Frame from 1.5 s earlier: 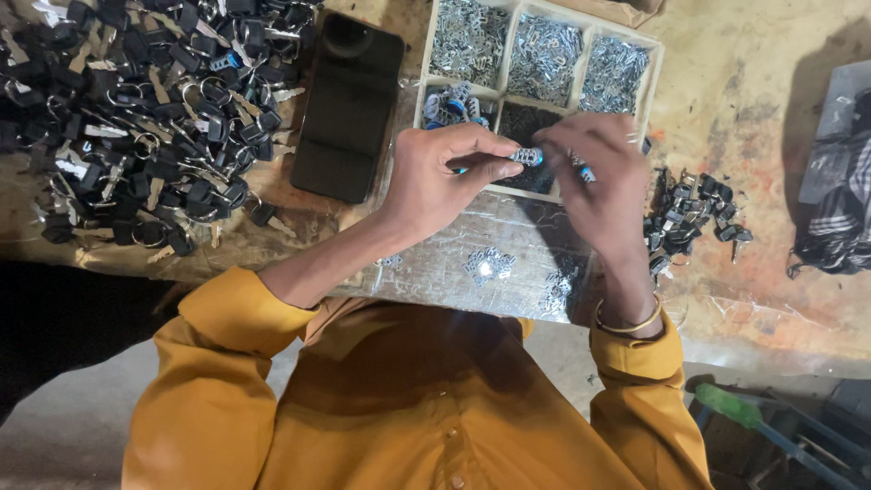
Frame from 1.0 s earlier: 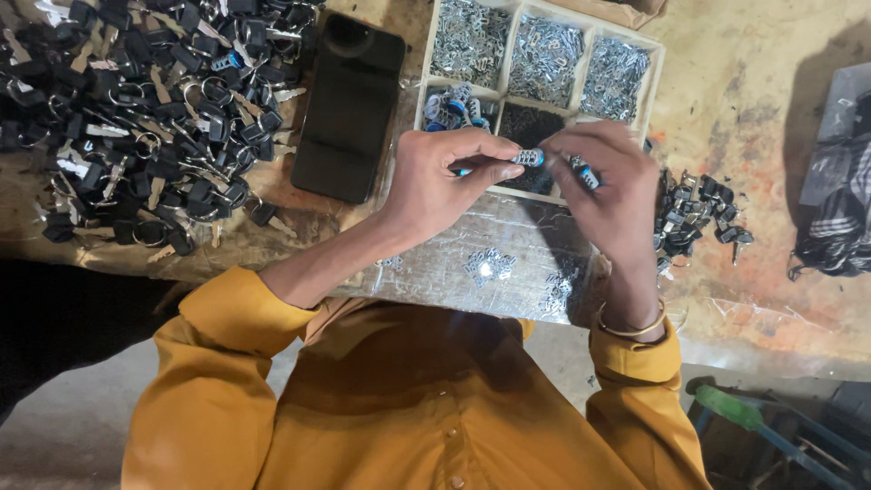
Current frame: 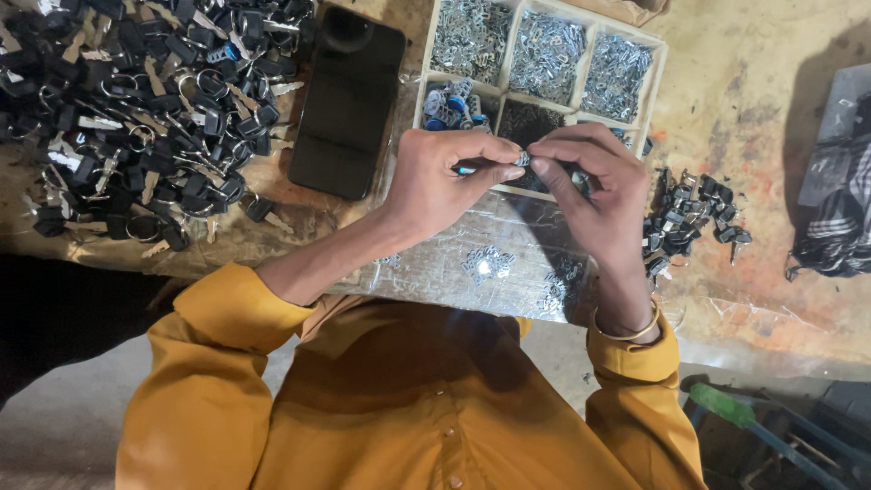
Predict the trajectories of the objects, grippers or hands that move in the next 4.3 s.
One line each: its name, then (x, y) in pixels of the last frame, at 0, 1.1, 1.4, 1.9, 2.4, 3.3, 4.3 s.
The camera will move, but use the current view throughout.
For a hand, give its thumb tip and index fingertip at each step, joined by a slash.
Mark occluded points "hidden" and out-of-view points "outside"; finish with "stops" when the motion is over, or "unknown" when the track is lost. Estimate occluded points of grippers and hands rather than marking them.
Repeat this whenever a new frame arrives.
grey lock cylinder with blue cap: (523, 159) (520, 159) (522, 160) (528, 159) (524, 161) (510, 194) (450, 312)
left hand: (514, 169)/(515, 155) (512, 168)/(513, 154) (509, 167)/(513, 153) (511, 171)/(514, 158) (513, 172)/(512, 157) (495, 201)/(490, 186) (441, 322)/(439, 304)
right hand: (535, 163)/(535, 144) (538, 161)/(534, 149) (539, 165)/(530, 143) (548, 157)/(550, 146) (541, 152)/(538, 143) (590, 226)/(600, 225) (496, 325)/(496, 319)

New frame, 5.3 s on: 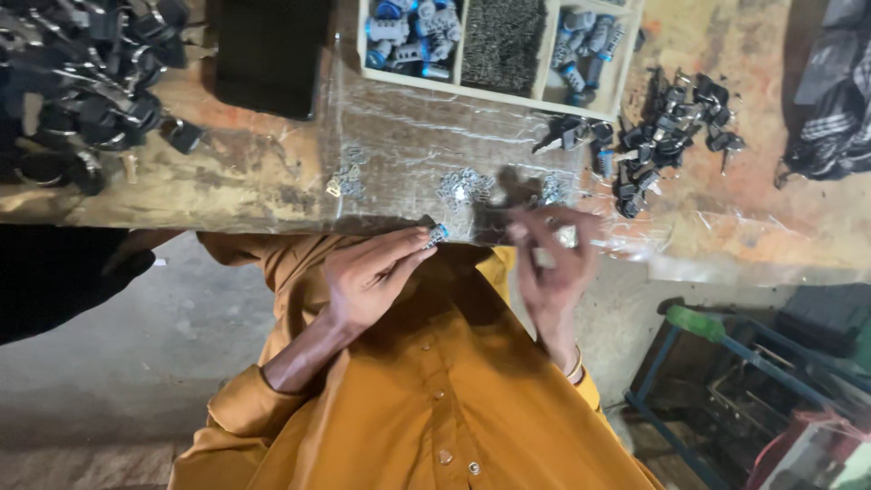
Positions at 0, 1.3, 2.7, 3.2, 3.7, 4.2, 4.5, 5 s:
grey lock cylinder with blue cap: (437, 235) (386, 232) (326, 225) (413, 235) (432, 233) (404, 235) (395, 231) (396, 231)
left hand: (426, 252)/(420, 236) (380, 251)/(369, 237) (316, 247)/(307, 232) (405, 253)/(397, 235) (420, 252)/(416, 232) (394, 253)/(387, 234) (387, 248)/(379, 231) (387, 248)/(379, 231)
right hand: (508, 231)/(513, 212) (398, 242)/(398, 216) (358, 254)/(358, 217) (497, 212)/(498, 200) (447, 243)/(449, 222) (423, 252)/(438, 212) (421, 260)/(437, 211) (433, 252)/(436, 236)

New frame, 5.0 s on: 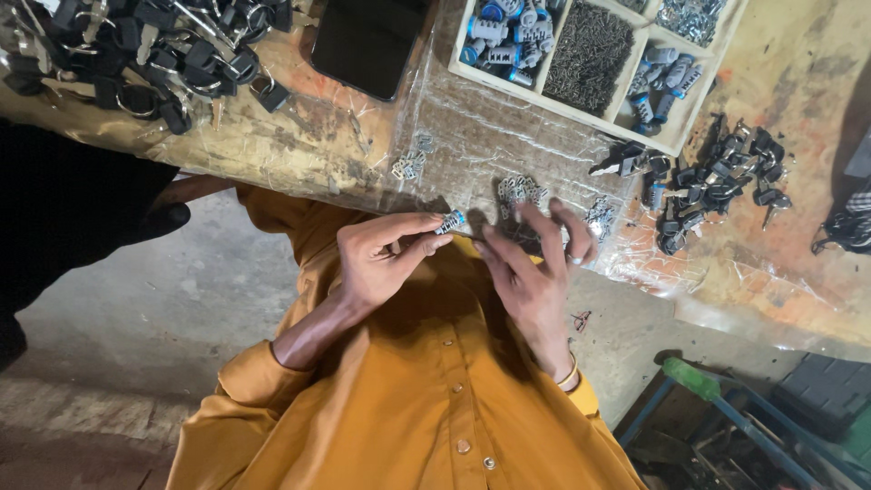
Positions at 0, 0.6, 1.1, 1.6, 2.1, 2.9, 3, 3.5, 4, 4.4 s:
grey lock cylinder with blue cap: (450, 222) (450, 223) (406, 212) (399, 206) (448, 222) (465, 253) (468, 258) (479, 262) stops
left hand: (438, 237)/(435, 219) (440, 239)/(437, 219) (394, 226)/(387, 208) (384, 226)/(381, 209) (437, 237)/(432, 218) (461, 269)/(461, 243) (463, 265)/(463, 247) (473, 266)/(419, 258) (472, 268)/(423, 262) (471, 270)/(430, 269)
right hand: (481, 249)/(490, 233) (463, 237)/(473, 232) (432, 232)/(432, 196) (435, 243)/(450, 205) (462, 238)/(472, 229) (475, 265)/(478, 241) (475, 271)/(478, 251) (489, 280)/(493, 251) (482, 281)/(489, 254) (489, 272)/(496, 248)

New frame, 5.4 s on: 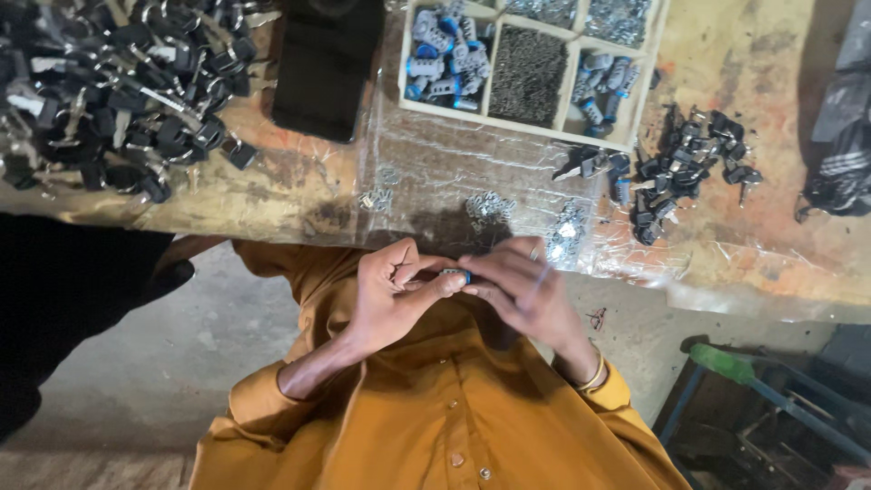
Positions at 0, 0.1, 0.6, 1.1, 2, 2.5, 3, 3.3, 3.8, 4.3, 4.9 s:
grey lock cylinder with blue cap: (456, 276) (453, 271) (452, 265) (467, 262) (462, 259) (535, 250) hidden hidden hidden hidden hidden
bunch of black-headed keys: (592, 162) (592, 162) (663, 192) (546, 257) (503, 262) (558, 247) hidden hidden hidden hidden hidden
bunch of black-headed keys: hidden hidden hidden hidden hidden hidden hidden hidden (697, 135) (609, 198) (616, 160)
left hand: (454, 277)/(401, 281) (448, 276)/(402, 279) (445, 269)/(399, 272) (456, 261)/(408, 265) (450, 261)/(404, 261) (447, 255)/(424, 259) (444, 252)/(434, 246) (450, 262)/(447, 248) (468, 200)/(459, 192) (592, 107)/(604, 97) (569, 78)/(565, 55)
right hand: (472, 289)/(472, 258) (523, 239)/(526, 233) (665, 192)/(695, 185) (532, 262)/(543, 256) (474, 271)/(483, 261) (562, 268)/(549, 238) outside (668, 69)/outside (687, 138)/(700, 127) (589, 198)/(613, 181) (583, 142)/(589, 123)

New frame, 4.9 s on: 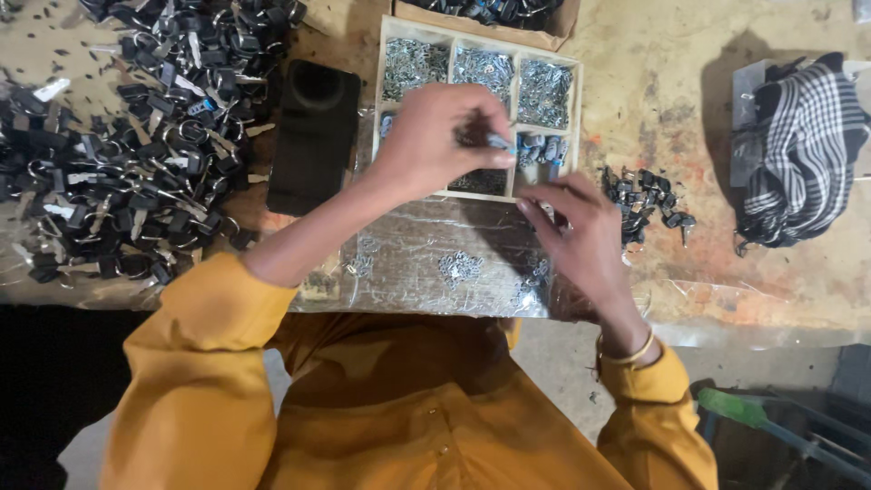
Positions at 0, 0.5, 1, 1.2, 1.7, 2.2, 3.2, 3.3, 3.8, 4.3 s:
grey lock cylinder with blue cap: (501, 143) (457, 151) (463, 159) stops
bunch of black-headed keys: (553, 216) (531, 219) hidden hidden hidden hidden hidden hidden hidden hidden
left hand: (503, 157)/(497, 141) (451, 165)/(454, 142) (458, 172)/(459, 147) (459, 171)/(455, 150) (459, 175)/(455, 154) (451, 175)/(455, 156) (457, 174)/(455, 158) (457, 173)/(455, 157) (457, 175)/(453, 160) (451, 167)/(455, 149)
right hand: (525, 205)/(526, 190) (489, 157)/(489, 151) (482, 155)/(480, 144) (480, 160)/(480, 149) (479, 174)/(476, 154) (474, 179)/(470, 162) (487, 147)/(492, 139) (485, 152)/(483, 142) (466, 162)/(462, 152) (474, 159)/(475, 148)

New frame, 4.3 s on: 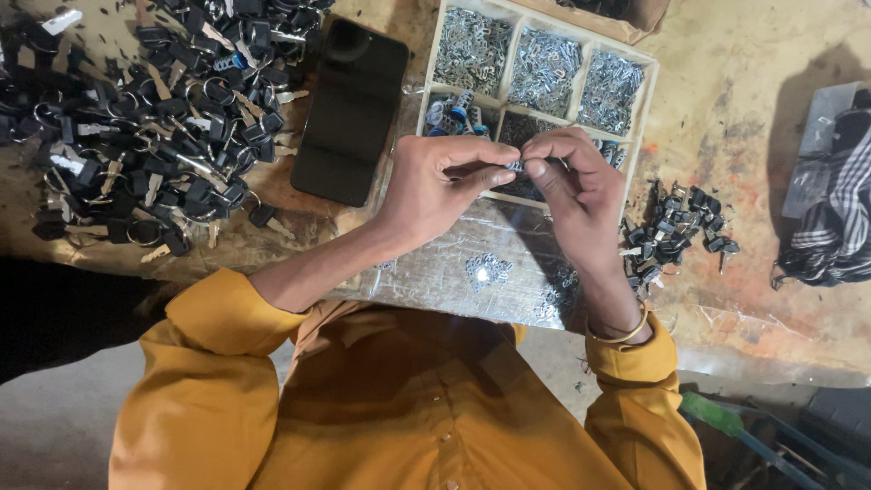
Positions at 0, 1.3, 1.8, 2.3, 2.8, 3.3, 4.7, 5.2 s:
grey lock cylinder with blue cap: (514, 166) (520, 163) (516, 162) (513, 165) (514, 165) (520, 167) (470, 280) (454, 312)
left hand: (504, 172)/(513, 153) (499, 170)/(504, 158) (502, 173)/(505, 159) (502, 177)/(505, 162) (503, 178)/(509, 163) (502, 178)/(505, 167) (456, 284)/(455, 276) (442, 325)/(444, 307)
right hand: (530, 165)/(533, 154) (543, 160)/(546, 150) (530, 165)/(536, 151) (527, 167)/(526, 154) (527, 173)/(525, 153) (541, 169)/(539, 157) (540, 300)/(557, 296) (508, 330)/(515, 317)

